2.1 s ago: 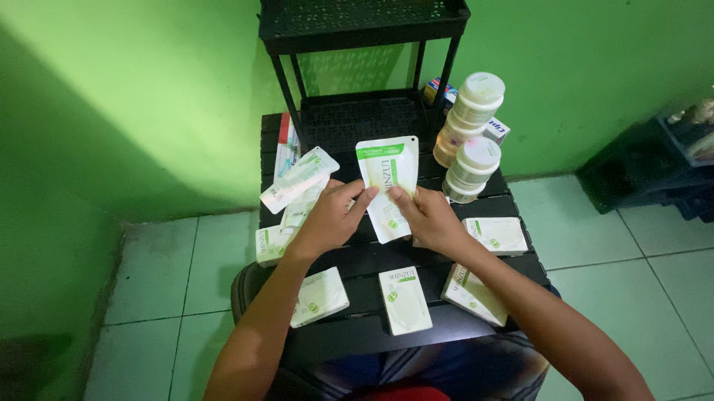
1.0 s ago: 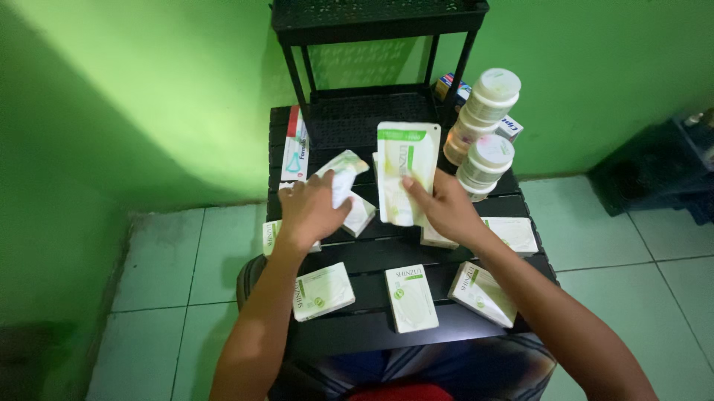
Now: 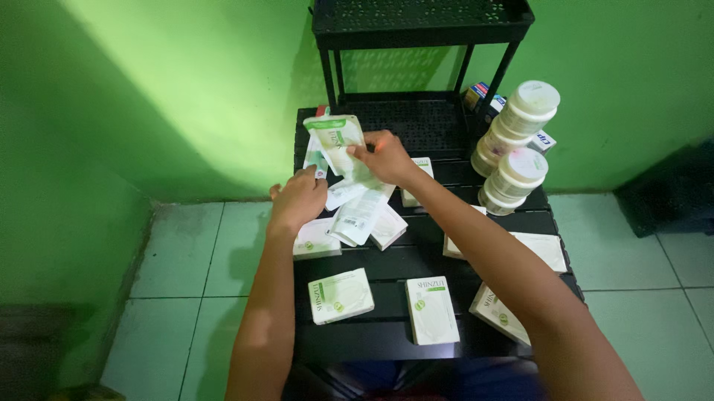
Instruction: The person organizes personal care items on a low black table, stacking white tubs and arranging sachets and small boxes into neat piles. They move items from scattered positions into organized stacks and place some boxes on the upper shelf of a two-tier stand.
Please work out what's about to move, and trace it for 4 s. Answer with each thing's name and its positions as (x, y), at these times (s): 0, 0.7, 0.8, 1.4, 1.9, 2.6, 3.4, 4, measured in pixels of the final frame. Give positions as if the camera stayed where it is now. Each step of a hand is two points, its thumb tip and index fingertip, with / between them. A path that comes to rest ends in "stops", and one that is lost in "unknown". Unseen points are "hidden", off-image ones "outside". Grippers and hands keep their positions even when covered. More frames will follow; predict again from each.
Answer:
white and green refill pouch: (339, 146) (344, 149) (341, 148) (340, 147) (355, 150) stops
white and green refill pouch: (340, 195) (340, 195) (340, 195) (340, 195) (369, 182) (409, 214) (400, 183) (410, 189)
white and green refill pouch: (360, 213) (360, 213) (360, 213) (360, 213) (372, 216) (467, 245) (460, 253) (456, 258)
left hand: (319, 183)/(314, 170) (324, 162)/(320, 173) (327, 160)/(320, 168) (330, 163)/(308, 157) (357, 178)/(341, 188) (411, 221)/(417, 193) (392, 192)/(398, 169) (412, 219)/(405, 175)
right hand: (350, 149)/(355, 152) (354, 145)/(355, 146) (350, 137)/(354, 150) (385, 173)/(370, 160) (398, 191)/(380, 182) (466, 204)/(435, 194) (474, 222)/(456, 210) (424, 220)/(430, 200)

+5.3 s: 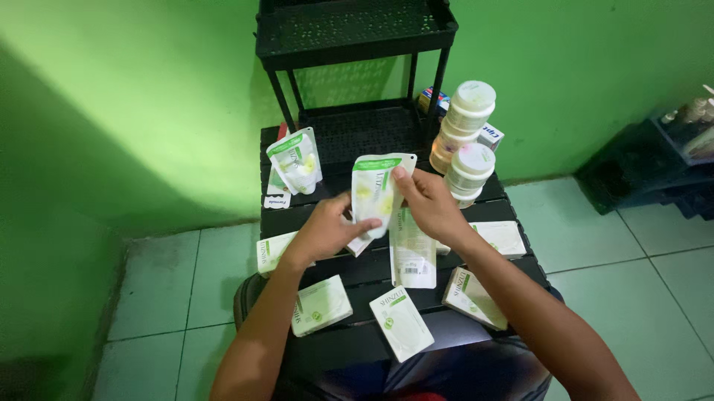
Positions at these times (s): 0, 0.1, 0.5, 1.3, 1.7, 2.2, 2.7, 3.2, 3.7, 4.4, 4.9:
white and green refill pouch: (378, 194) (367, 188) (323, 167) (309, 171) (304, 173) (302, 171) (297, 172) (288, 173) (274, 175) stops
white and green refill pouch: (414, 247) (414, 247) (414, 247) (414, 247) (414, 247) (407, 239) (407, 241) (403, 228) (395, 192) (355, 181) (361, 187)
left hand: (378, 224)/(369, 207) (371, 211)/(361, 192) (321, 177)/(313, 166) (296, 170)/(292, 173) (299, 166)/(274, 158) (310, 169)/(276, 152) (281, 157)/(282, 150) (306, 165)/(271, 163) (400, 235)/(374, 173) (354, 184)/(354, 163) (371, 201)/(362, 182)
right hand: (394, 174)/(383, 184) (380, 181)/(373, 178) (342, 162)/(341, 166) (335, 174)/(337, 161) (381, 162)/(377, 154) (402, 200)/(416, 183) (399, 203)/(409, 193) (400, 188)/(410, 184) (404, 172)/(416, 172) (380, 160)/(370, 161) (387, 156)/(369, 168)

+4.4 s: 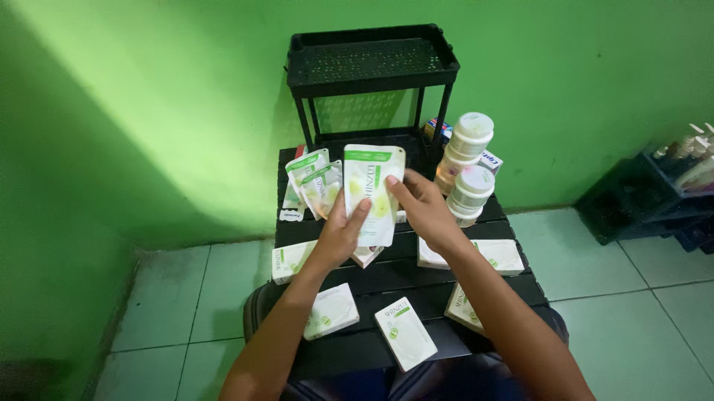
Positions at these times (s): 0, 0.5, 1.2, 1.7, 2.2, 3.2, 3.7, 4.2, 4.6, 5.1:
white and green refill pouch: (373, 195) (378, 201) (383, 203) (364, 194) (339, 192) (323, 203) (318, 204) (308, 207) (311, 211) (303, 209)
left hand: (367, 202)/(367, 184) (381, 218)/(373, 202) (367, 201)/(376, 200) (350, 194)/(350, 188) (326, 186)/(324, 179) (299, 199)/(294, 190) (295, 189)/(290, 184) (292, 192)/(281, 179) (322, 200)/(314, 190) (377, 245)/(379, 229)
right hand: (391, 181)/(382, 182) (397, 178)/(381, 189) (405, 174)/(381, 194) (381, 186)/(375, 184) (355, 178)/(347, 182) (340, 201)/(348, 203) (332, 203)/(338, 194) (353, 200)/(355, 188) (396, 214)/(393, 194) (409, 232)/(408, 204)

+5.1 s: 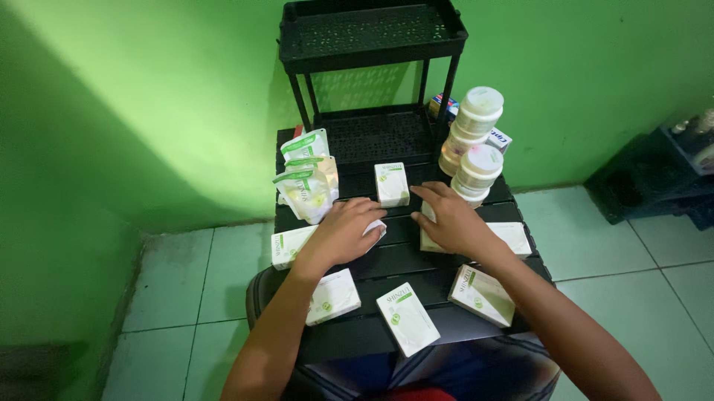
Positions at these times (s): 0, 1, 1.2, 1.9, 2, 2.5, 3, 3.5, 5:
white soap box with green flower: (392, 184) (389, 181) (393, 179) (402, 190) (404, 189) (402, 190) (407, 195) (410, 178) (419, 174)
white soap box with red flower: (433, 232) (433, 232) (433, 232) (433, 232) (433, 232) (433, 232) (433, 232) (433, 232) (451, 226)
left hand: (381, 230)/(383, 213) (373, 217)/(373, 201) (375, 204)/(366, 178) (384, 218)/(375, 165) (383, 217)/(375, 165) (385, 218)/(376, 164) (389, 221)/(381, 172) (393, 201)/(381, 161) (407, 202)/(393, 165)
right hand: (414, 216)/(414, 187) (384, 193)/(400, 170) (411, 169)/(401, 176) (392, 202)/(406, 184) (392, 198)/(405, 182) (428, 171)/(414, 194) (410, 194)/(414, 200) (441, 221)/(438, 214) (430, 260)/(437, 201)

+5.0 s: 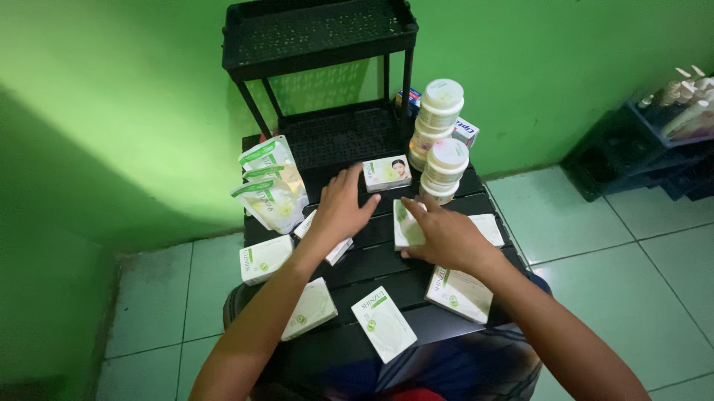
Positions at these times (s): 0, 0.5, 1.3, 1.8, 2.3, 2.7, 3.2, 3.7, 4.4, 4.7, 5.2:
white soap box with red flower: (409, 224) (394, 207) (380, 199) (369, 202) (336, 180) (336, 187) (334, 188) (340, 187) stops
white soap box with pink flower: (459, 293) (459, 293) (459, 293) (459, 293) (459, 293) (459, 293) (459, 293) (459, 293) (458, 291) (450, 277) (424, 244)
left hand: (377, 198)/(359, 162) (370, 229)/(361, 178) (362, 228)/(355, 180) (354, 230)/(345, 182) (327, 203)/(321, 178) (332, 209)/(329, 186) (336, 213)/(336, 190) (346, 220)/(341, 198) (349, 221)/(347, 200) (353, 223)/(351, 203) (385, 273)/(380, 205)
right hand: (403, 256)/(405, 195) (396, 203)/(390, 186) (404, 182)/(390, 191) (385, 222)/(381, 178) (355, 199)/(351, 161) (353, 204)/(348, 166) (370, 218)/(365, 171) (456, 264)/(447, 211) (461, 294)/(461, 243) (449, 291)/(447, 243) (448, 216)/(413, 241)

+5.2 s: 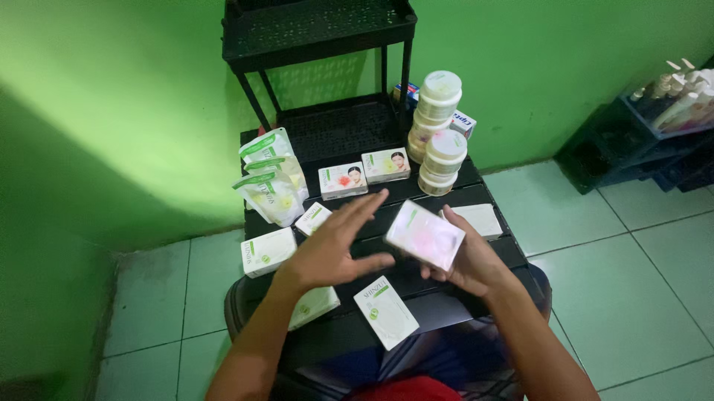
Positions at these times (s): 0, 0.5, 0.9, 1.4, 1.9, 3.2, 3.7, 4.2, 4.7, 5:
white soap box with pink flower: (425, 236) (408, 240) (413, 244) (451, 271) (469, 274) (459, 278) stops
white soap box with green flower: (476, 222) (476, 222) (476, 222) (476, 222) (476, 222) (378, 214) (388, 220) (392, 216) (385, 218) (387, 201)
left hand: (387, 264)/(382, 197) (390, 270)/(382, 216) (394, 271)/(391, 215) (401, 281)/(402, 214) (393, 266)/(400, 227) (365, 213)/(351, 182) (388, 249)/(374, 196) (382, 245)/(373, 196) (383, 247)/(365, 197) (371, 246)/(357, 203)
right hand: (449, 208)/(414, 233) (406, 247)/(413, 226) (416, 246)/(422, 225) (450, 300)/(463, 252) (469, 299)/(487, 256) (415, 190)/(395, 195) (405, 193)/(401, 202) (376, 237)/(412, 183) (397, 242)/(399, 199) (394, 221)/(399, 184)

